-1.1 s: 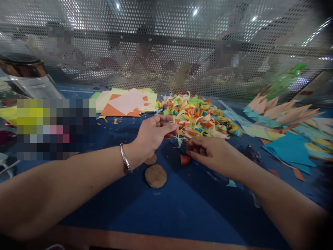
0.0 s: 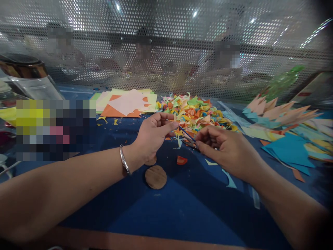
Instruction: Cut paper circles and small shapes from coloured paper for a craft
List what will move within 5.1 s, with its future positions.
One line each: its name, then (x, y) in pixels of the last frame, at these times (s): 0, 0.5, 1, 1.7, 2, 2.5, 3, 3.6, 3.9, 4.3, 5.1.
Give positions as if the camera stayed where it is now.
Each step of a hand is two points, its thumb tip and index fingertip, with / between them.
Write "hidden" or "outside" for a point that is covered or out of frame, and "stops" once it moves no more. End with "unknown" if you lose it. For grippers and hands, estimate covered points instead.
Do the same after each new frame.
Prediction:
tiny pale peach paper piece: (178, 125) (176, 126) (180, 135) (184, 140) (183, 143) (181, 147) (183, 144) (186, 142) stops
left hand: (197, 124)/(191, 121) (193, 126)/(190, 125) (201, 138)/(199, 137) (205, 148)/(203, 142) (204, 138)/(202, 145) (208, 142)/(200, 150) (205, 147)/(200, 150) (204, 148)/(204, 143) (206, 139)/(206, 138) (204, 146)/(203, 141) (202, 153)/(201, 147)
right hand: (212, 144)/(215, 146) (208, 150)/(208, 150) (213, 144)/(211, 142) (212, 145)/(210, 145) (213, 147)/(210, 148) (211, 152)/(209, 154) (212, 152)/(210, 154) (211, 149)/(210, 154) (211, 149)/(211, 155) (209, 151)/(210, 155) (207, 154)/(209, 158)

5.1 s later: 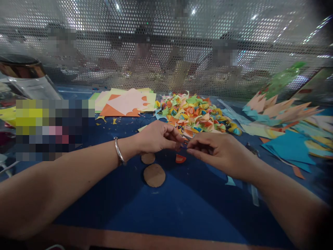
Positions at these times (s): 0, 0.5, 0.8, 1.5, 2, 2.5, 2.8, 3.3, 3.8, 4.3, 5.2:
thin blue pen-like stick: (194, 147) (194, 147) (194, 147) (198, 145) (208, 163) stops
tiny pale peach paper piece: (184, 141) (184, 140) (184, 139) (170, 130) (180, 141) (184, 145) (184, 146) (184, 146) (183, 146) (182, 145) (182, 142)
left hand: (200, 151)/(199, 145) (198, 147)/(200, 142) (199, 150)/(200, 140) (188, 134)/(186, 123) (201, 150)/(195, 129) (205, 155)/(200, 133) (207, 156)/(200, 135) (201, 153)/(199, 138) (201, 158)/(201, 139) (199, 153)/(198, 139) (196, 148)/(194, 144)
right hand: (205, 152)/(208, 156) (206, 150)/(208, 155) (207, 149)/(208, 154) (212, 147)/(213, 151) (209, 145)/(206, 146) (206, 149)/(204, 151) (206, 150)/(205, 152) (205, 149)/(204, 152) (205, 149)/(203, 151) (204, 148)/(203, 152) (206, 155)/(206, 160)

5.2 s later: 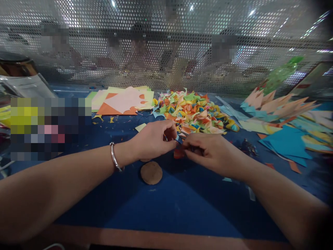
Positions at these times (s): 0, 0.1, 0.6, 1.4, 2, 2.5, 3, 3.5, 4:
small folded orange paper piece: (179, 154) (179, 154) (184, 151) (182, 142) (180, 134) (181, 133) stops
left hand: (193, 145)/(191, 141) (194, 149)/(194, 145) (196, 154)/(196, 153) (199, 155)/(200, 157) (196, 137)/(198, 129) (196, 136)/(200, 130) (201, 139)/(200, 126) (200, 137)/(197, 125) (200, 136)/(197, 127)
right hand: (203, 152)/(204, 157) (203, 151)/(204, 155) (202, 148)/(204, 153) (206, 139)/(205, 145) (202, 137)/(203, 139) (200, 139)/(201, 143) (201, 137)/(203, 143) (200, 138)/(201, 143) (198, 140)/(200, 143)

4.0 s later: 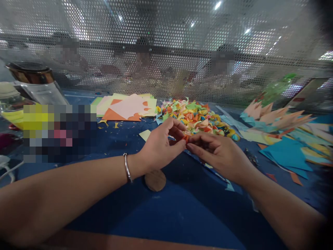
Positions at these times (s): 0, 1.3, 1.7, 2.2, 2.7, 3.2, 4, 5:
small folded orange paper piece: (186, 139) (184, 141) (184, 141) (187, 143) (187, 143) (189, 144) (188, 143) (191, 144)
left hand: (204, 144)/(201, 134) (198, 144)/(206, 140) (200, 146)/(205, 142) (207, 146)/(203, 143) (206, 146)/(204, 144) (208, 146)/(203, 143) (206, 149)/(203, 146) (209, 151)/(205, 140)
right hand: (202, 148)/(204, 151) (203, 150)/(203, 152) (203, 151)/(205, 153) (203, 153)/(206, 154) (204, 152)/(206, 154) (204, 153)/(206, 155) (207, 150)/(208, 155) (211, 149)/(209, 153)

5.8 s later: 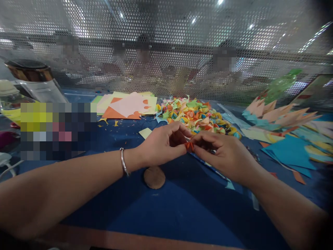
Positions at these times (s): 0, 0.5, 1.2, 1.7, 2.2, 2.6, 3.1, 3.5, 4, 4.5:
small folded orange paper piece: (189, 146) (188, 146) (187, 146) (187, 145) (187, 147) (188, 147) (188, 149) (185, 157) (188, 148) (191, 141)
left hand: (207, 150)/(207, 140) (206, 150)/(203, 146) (200, 150)/(201, 150) (202, 150)/(200, 149) (202, 150)/(200, 147) (201, 149)/(200, 142) (204, 144)/(198, 142) (201, 154)/(201, 151) (196, 137)/(195, 134) (198, 144)/(205, 145)
right hand: (210, 149)/(209, 153) (207, 149)/(206, 154) (206, 149)/(205, 152) (206, 150)/(206, 153) (207, 152)/(206, 154) (207, 151)/(207, 153) (208, 151)/(206, 153) (205, 161)/(203, 160) (207, 153)/(205, 152) (209, 147)/(210, 144)

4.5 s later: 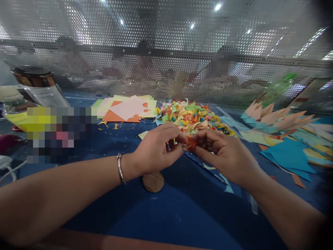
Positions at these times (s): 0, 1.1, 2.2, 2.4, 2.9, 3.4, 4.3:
left hand: (197, 148)/(203, 148) (196, 149)/(202, 148) (204, 148)/(202, 148) (206, 148)/(201, 149) (200, 148)/(200, 152) (199, 154)/(198, 154) (201, 154)/(199, 150)
right hand: (207, 150)/(209, 147) (208, 149)/(209, 146) (208, 149)/(207, 148) (207, 150)/(207, 148) (206, 151)/(205, 149) (205, 152)/(203, 153) (207, 150)/(203, 148)

